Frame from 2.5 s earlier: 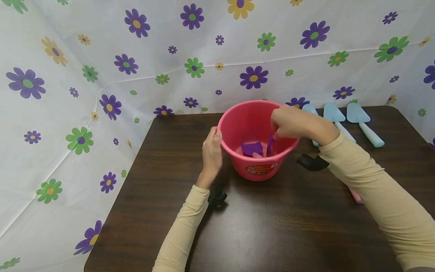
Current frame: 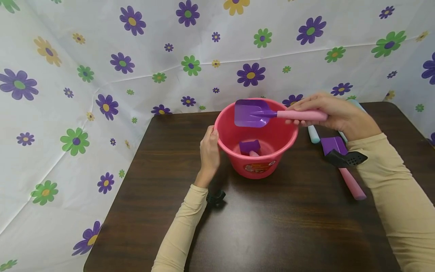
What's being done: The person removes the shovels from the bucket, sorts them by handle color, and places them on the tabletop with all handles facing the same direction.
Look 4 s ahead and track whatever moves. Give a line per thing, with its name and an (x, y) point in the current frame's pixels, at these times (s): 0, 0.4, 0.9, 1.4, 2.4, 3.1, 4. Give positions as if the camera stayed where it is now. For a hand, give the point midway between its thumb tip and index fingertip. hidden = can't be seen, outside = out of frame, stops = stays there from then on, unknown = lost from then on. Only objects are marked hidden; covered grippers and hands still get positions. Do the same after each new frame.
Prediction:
purple shovel with pink handle: (278, 114) (281, 110) (285, 106) (294, 98) (309, 95) (317, 94) (323, 98)
right hand: (292, 106) (294, 104) (303, 100) (305, 100) (317, 98) (325, 99) (331, 102)

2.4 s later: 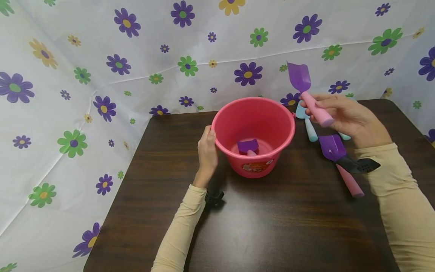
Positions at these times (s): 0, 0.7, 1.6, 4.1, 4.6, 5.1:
purple shovel with pink handle: (304, 94) (313, 94) (319, 98) (347, 114) (354, 117) (359, 121)
right hand: (312, 97) (321, 98) (327, 101) (360, 130) (359, 131) (367, 126)

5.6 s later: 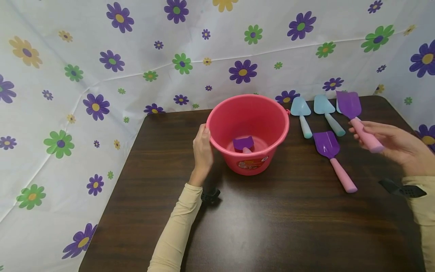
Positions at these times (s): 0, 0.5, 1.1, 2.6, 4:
purple shovel with pink handle: (355, 121) (357, 128) (360, 137) (368, 147) (369, 156)
right hand: (366, 125) (368, 131) (368, 136) (375, 147) (376, 155)

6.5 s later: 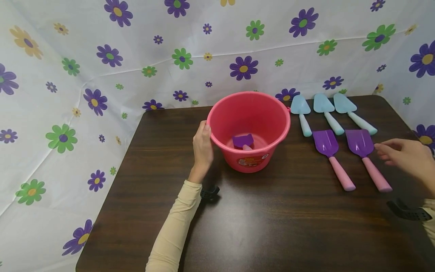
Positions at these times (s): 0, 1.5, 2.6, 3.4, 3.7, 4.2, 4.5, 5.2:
right hand: (386, 146) (355, 136) (309, 124) (292, 121) (289, 121) (278, 116) (273, 116) (250, 127)

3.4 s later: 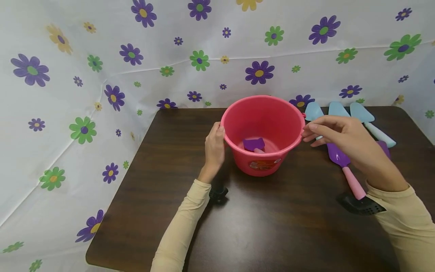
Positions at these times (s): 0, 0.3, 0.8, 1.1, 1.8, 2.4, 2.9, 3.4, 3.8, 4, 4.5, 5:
right hand: (308, 127) (305, 126) (295, 122) (289, 121) (264, 131) (258, 138) (251, 140) (243, 146) (244, 149) (247, 151) (257, 153) (263, 153)

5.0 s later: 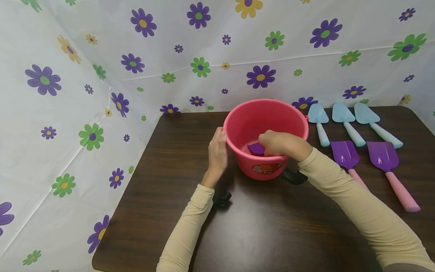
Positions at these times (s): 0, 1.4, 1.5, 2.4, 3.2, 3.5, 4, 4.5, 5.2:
purple shovel with pink handle: (262, 152) (264, 149) (262, 149) (258, 149) (258, 150) (259, 151) (263, 144) (267, 139) (267, 136)
right hand: (265, 159) (267, 153) (265, 154) (260, 143) (263, 147) (263, 146) (275, 132) (285, 122) (289, 119)

